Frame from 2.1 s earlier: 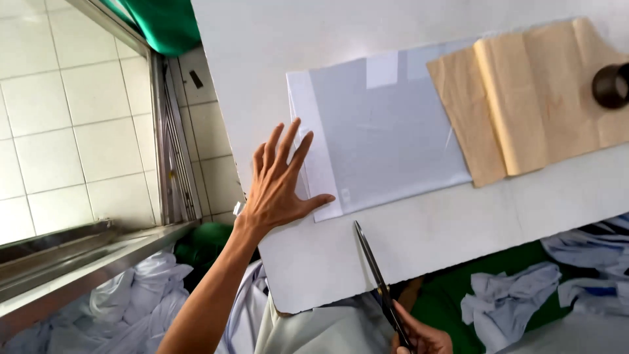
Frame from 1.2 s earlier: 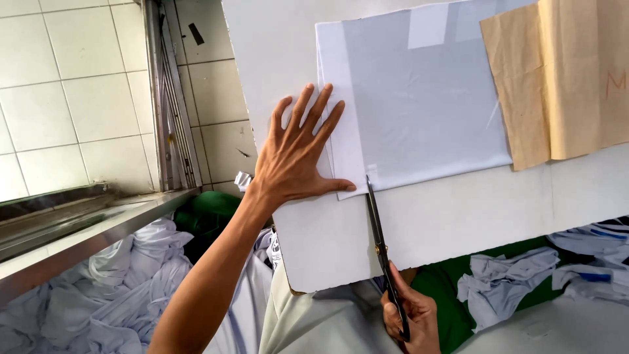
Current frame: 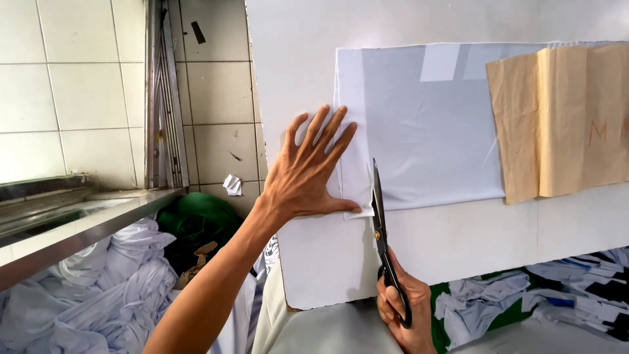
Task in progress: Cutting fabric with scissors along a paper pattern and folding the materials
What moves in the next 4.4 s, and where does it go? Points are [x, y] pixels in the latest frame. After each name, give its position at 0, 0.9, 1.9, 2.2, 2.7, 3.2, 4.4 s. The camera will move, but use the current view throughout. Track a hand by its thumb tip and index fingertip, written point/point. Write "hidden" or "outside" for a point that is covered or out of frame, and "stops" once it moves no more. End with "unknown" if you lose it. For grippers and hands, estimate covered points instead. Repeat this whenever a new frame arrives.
black tailor's scissors: [380, 236] [383, 211] [381, 181] [383, 177] [381, 161] [377, 144] [377, 123]
right hand: [388, 288]/[386, 247] [391, 260]/[390, 227] [393, 227]/[388, 196] [392, 224]/[389, 193] [390, 205]/[388, 175] [385, 187]/[388, 157] [381, 170]/[387, 140]

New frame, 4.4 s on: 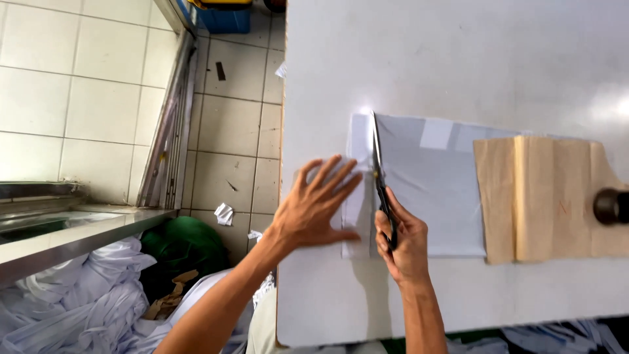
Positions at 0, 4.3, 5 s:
black tailor's scissors: [379, 177] outside outside
left hand: [360, 245]/[360, 180] [437, 253]/[412, 269] [431, 256]/[400, 269]
right hand: [380, 219]/[387, 192] outside [593, 220]/[608, 184]

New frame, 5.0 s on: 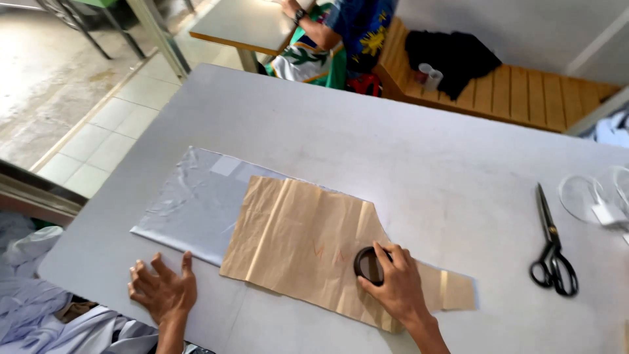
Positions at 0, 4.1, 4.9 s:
brown paper pattern: [326, 251] [435, 218] hidden
right hand: [362, 280]/[377, 244] [456, 180]/[460, 162] unknown

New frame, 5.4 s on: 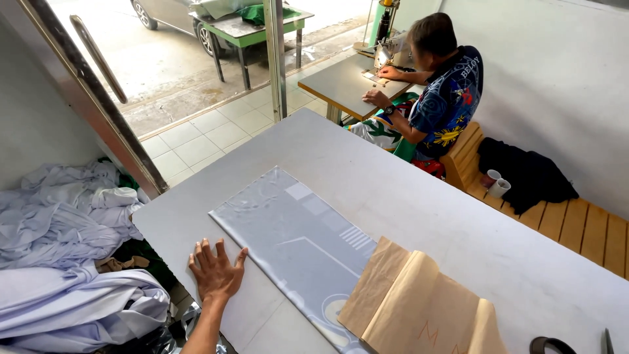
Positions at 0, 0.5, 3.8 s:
brown paper pattern: hidden [438, 312] [393, 282]

